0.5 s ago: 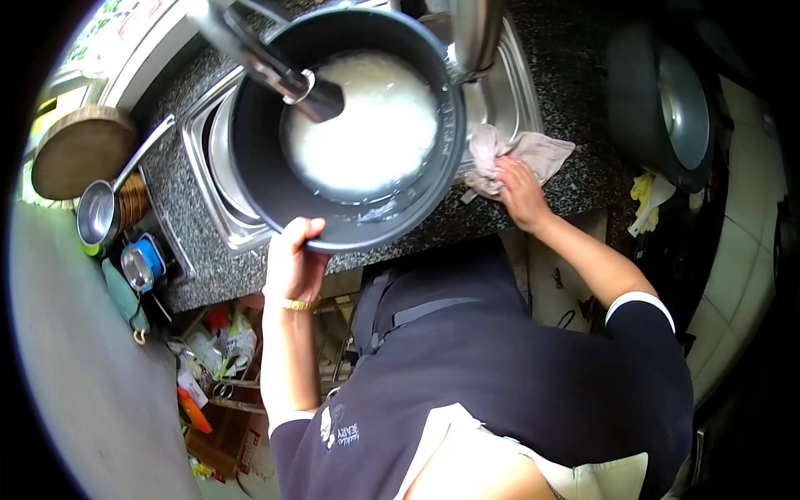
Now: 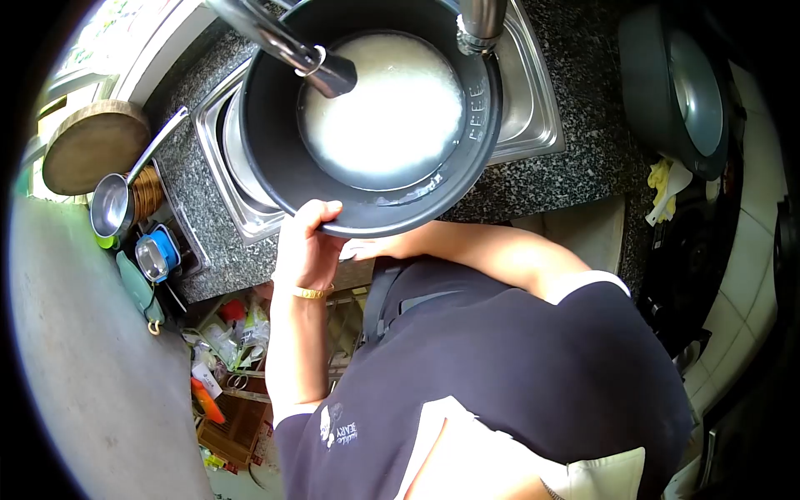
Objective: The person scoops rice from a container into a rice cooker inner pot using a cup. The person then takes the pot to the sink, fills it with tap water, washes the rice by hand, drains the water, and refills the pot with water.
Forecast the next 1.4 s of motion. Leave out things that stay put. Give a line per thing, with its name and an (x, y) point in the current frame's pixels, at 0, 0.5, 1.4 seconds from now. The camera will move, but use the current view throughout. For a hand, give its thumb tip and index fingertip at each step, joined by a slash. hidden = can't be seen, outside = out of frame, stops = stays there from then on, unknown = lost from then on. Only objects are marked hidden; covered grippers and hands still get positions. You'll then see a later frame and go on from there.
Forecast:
dark rice cooker inner pot with rice: (371, 114) (384, 129) (386, 153)
left hand: (321, 203)/(333, 204) (346, 209)/(361, 207) (349, 248)/(353, 251)
right hand: (371, 254)/(354, 242) (555, 166)/(561, 155) (445, 168)/(401, 170)

